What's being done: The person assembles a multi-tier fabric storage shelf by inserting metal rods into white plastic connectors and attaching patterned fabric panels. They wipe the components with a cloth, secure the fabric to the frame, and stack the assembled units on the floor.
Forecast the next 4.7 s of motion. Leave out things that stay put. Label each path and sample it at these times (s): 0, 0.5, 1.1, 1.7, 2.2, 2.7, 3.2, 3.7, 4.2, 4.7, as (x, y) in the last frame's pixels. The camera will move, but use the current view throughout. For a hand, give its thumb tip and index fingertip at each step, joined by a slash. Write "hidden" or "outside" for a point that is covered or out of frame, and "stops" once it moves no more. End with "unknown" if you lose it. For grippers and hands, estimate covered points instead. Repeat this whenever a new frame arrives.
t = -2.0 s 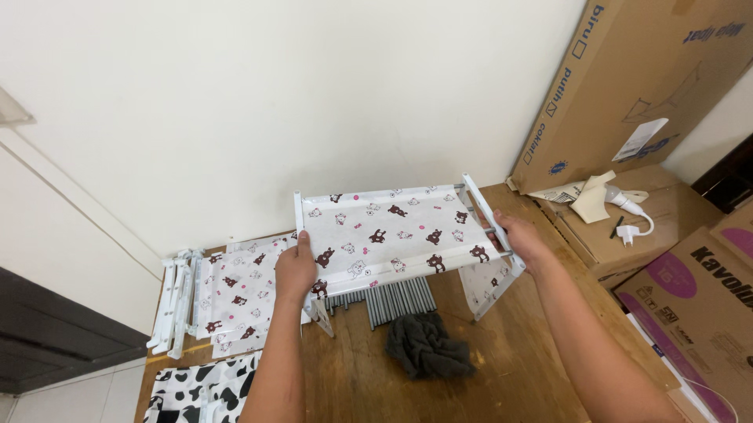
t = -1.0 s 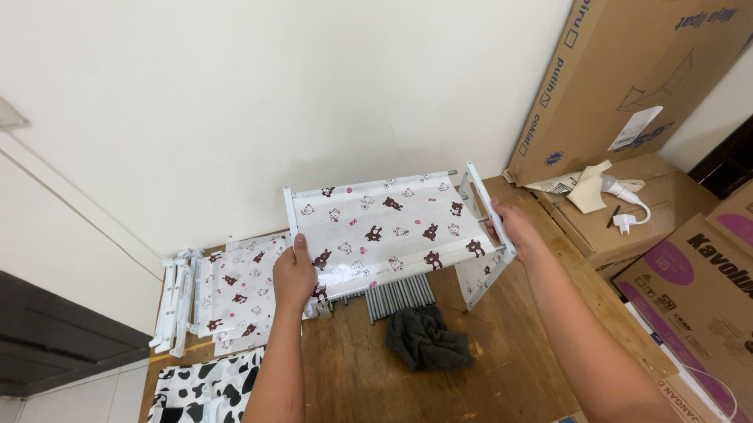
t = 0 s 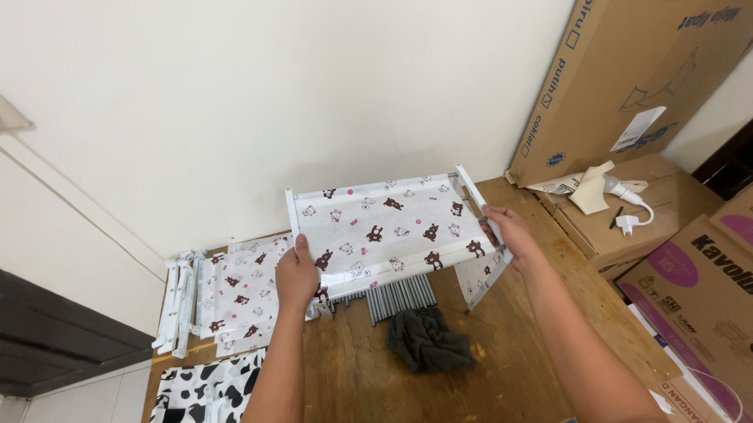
bear-print fabric shelf tier with two side panels: (391, 235) (388, 232) (406, 231) (385, 238) (385, 235) (385, 235) (379, 240) (379, 242) (398, 232) (392, 228)
left hand: (301, 235)/(312, 265) (305, 234)/(304, 254) (401, 195)/(393, 193) (466, 202)/(457, 193) (460, 198)/(457, 195) (468, 198)/(467, 195) (463, 181)/(462, 180) (464, 180)/(462, 180) (379, 174)/(359, 161) (304, 238)/(290, 221)

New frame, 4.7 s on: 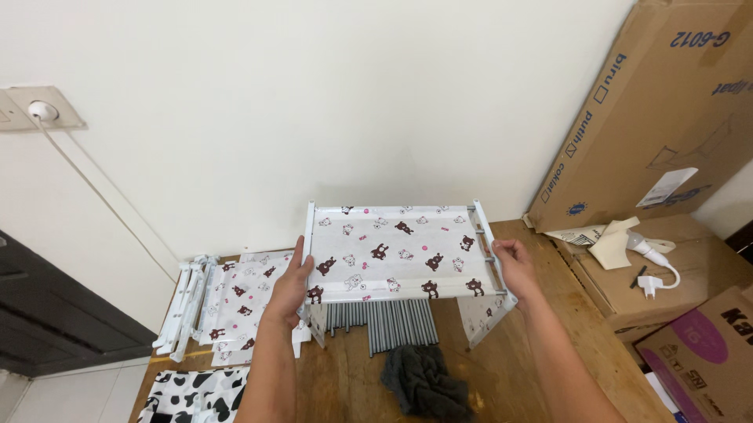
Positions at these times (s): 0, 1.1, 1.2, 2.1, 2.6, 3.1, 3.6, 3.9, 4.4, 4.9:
left hand: (311, 256)/(301, 237) (304, 256)/(308, 268) (298, 236)/(301, 249) (304, 216)/(308, 215) (290, 251)/(305, 245) (305, 251)/(312, 243) (325, 362)/(312, 337) (335, 340)/(331, 343) (335, 352)/(329, 359) (326, 351)/(323, 349)
right hand: (495, 245)/(495, 243) (502, 234)/(486, 236) (505, 221)/(491, 232) (503, 188)/(469, 196) (541, 250)/(496, 246) (537, 251)/(494, 243) (483, 324)/(493, 310) (473, 338)/(482, 339) (473, 346)/(482, 342) (470, 326)/(476, 326)

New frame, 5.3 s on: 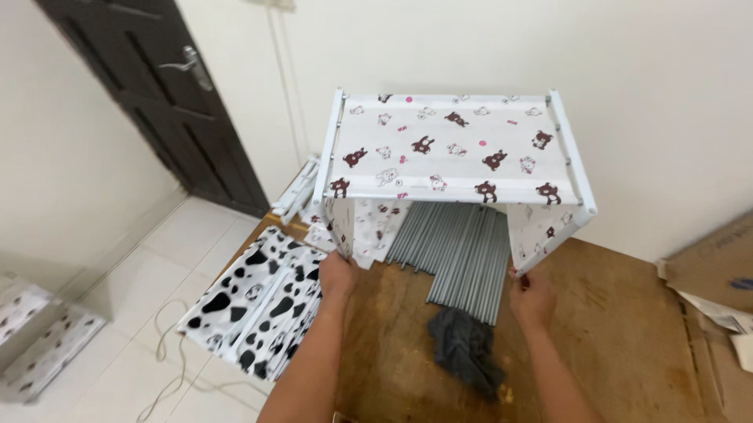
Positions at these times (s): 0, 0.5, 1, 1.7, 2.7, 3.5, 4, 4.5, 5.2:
bear-print fabric shelf tier with two side panels: (449, 162) (287, 143) (64, 196) outside outside outside outside outside outside
left hand: (349, 257)/(345, 258) (214, 286)/(211, 286) (26, 394)/(27, 389) outside outside outside outside outside outside
right hand: (510, 272)/(516, 271) (384, 241)/(389, 238) (238, 263)/(243, 257) (111, 276)/(118, 272) (22, 276)/(34, 272) outside outside outside outside

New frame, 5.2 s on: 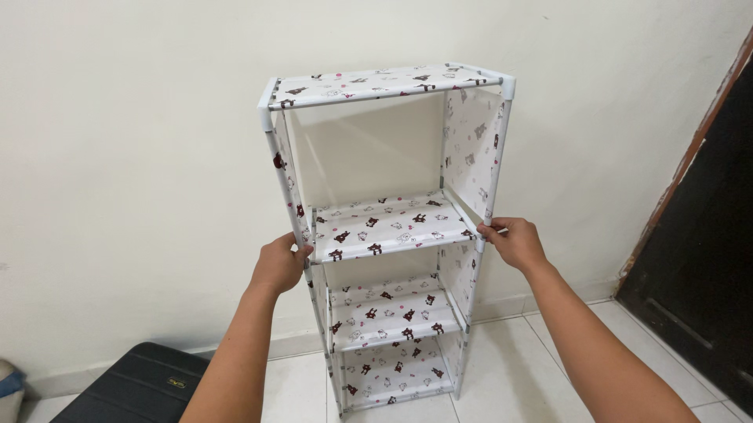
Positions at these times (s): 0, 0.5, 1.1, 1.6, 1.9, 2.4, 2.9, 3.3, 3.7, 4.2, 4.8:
bear-print fabric shelf tier with two side panels: (386, 112) (382, 107) (388, 97) (387, 113) (384, 102) (387, 99) (389, 107) (390, 105) (383, 101) (415, 99) (432, 96)
left hand: (309, 246)/(304, 243) (305, 247)/(300, 244) (307, 246)/(301, 236) (303, 245)/(289, 231) (303, 233)/(297, 249) (307, 250)/(303, 248) (308, 254)/(306, 250) (308, 254)/(306, 249) (305, 253)/(302, 247) (301, 211)/(299, 210) (321, 203)/(319, 204)
right hand: (479, 229)/(484, 228) (477, 227)/(483, 227) (482, 228)/(485, 223) (471, 233)/(475, 229) (470, 228)/(477, 223) (483, 225)/(482, 220) (487, 231)/(486, 227) (486, 232)/(487, 229) (479, 227)/(479, 224) (482, 190)/(477, 190) (493, 170)/(485, 172)

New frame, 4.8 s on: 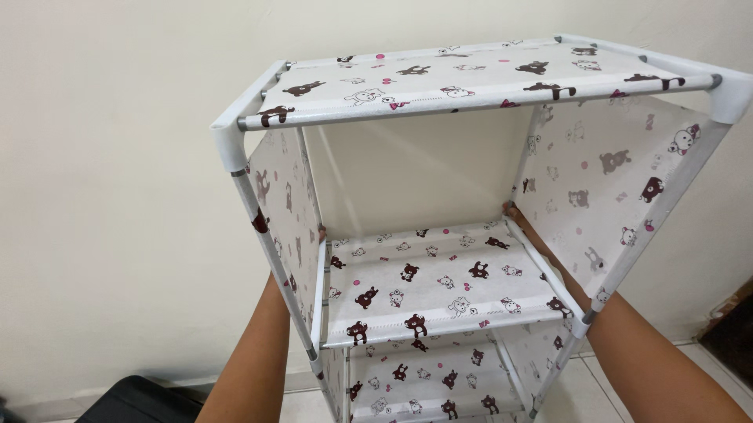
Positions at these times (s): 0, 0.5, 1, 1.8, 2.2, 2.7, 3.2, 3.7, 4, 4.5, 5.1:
bear-print fabric shelf tier with two side panels: (459, 118) (472, 117) (455, 117) (456, 113) (425, 139) (368, 132) (410, 168) (422, 231) (449, 264) (483, 290) (484, 306)
left hand: (318, 244)/(316, 245) (326, 241)/(324, 242) (323, 251)/(322, 252) (317, 236)/(315, 238) (285, 258)/(283, 258) (213, 98)/(209, 124) (298, 135)/(267, 162) (305, 229)/(281, 221) (342, 269)/(313, 253) (375, 298)/(343, 283) (399, 266)/(342, 239)
right hand: (535, 212)/(523, 212) (555, 178)/(537, 181) (538, 192)/(519, 196) (557, 199)/(531, 206) (573, 192)/(542, 202) (510, 69)/(499, 90) (551, 149)/(539, 148) (567, 235)/(547, 226) (581, 278)/(565, 267) (598, 262)/(601, 274) (553, 245)/(559, 228)

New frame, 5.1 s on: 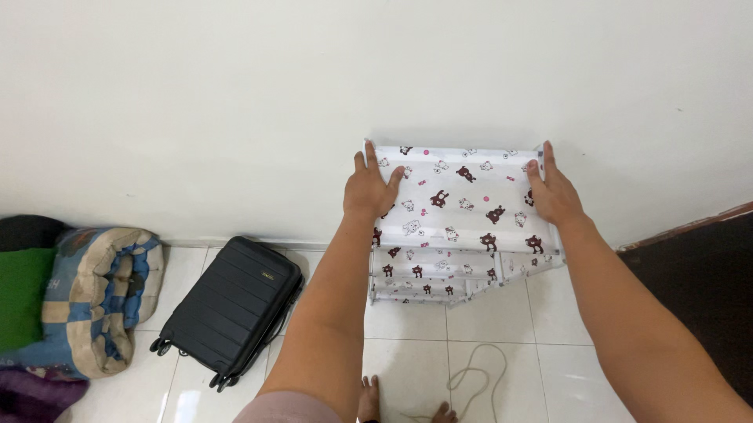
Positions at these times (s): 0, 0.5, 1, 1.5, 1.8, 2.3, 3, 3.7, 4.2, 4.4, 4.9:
bear-print fabric shelf tier with two side panels: (459, 202) (461, 195) (460, 194) (452, 196) (455, 206) (470, 214) (463, 170) (452, 170) (435, 179) stops
left hand: (401, 170)/(363, 142) (403, 171)/(367, 144) (405, 172)/(368, 147) (397, 176)/(361, 151) (403, 186)/(367, 160) (408, 187)/(373, 166) (401, 186)/(367, 159) (397, 188)/(366, 155) (511, 285)/(504, 252) (550, 368)/(539, 337) outside
right hand: (530, 163)/(550, 143) (518, 166)/(541, 145) (515, 167)/(540, 144) (505, 171)/(530, 149) (508, 183)/(535, 160) (522, 183)/(544, 166) (519, 183)/(557, 158) (516, 179)/(554, 154) (582, 284)/(593, 269) (629, 368)/(634, 355) outside

